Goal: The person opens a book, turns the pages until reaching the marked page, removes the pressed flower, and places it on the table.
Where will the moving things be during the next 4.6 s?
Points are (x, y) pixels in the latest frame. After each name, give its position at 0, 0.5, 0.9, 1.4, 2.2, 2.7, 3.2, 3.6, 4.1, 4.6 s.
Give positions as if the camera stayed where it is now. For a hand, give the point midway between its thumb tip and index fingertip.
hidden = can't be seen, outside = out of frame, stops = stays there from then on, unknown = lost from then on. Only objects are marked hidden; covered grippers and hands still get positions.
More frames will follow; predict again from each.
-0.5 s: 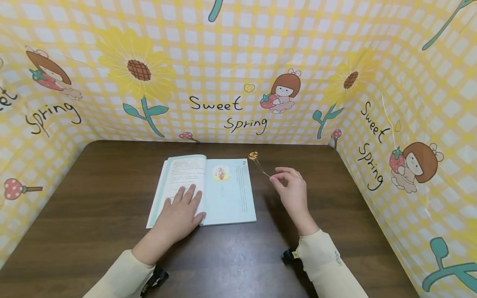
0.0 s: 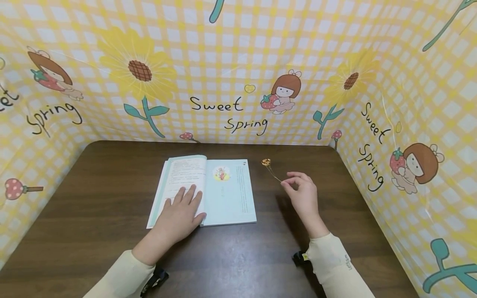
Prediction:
right hand: (274, 182) (276, 186) (273, 187) (271, 190) (270, 194) (270, 195) (268, 192) (265, 188) (259, 189) unknown

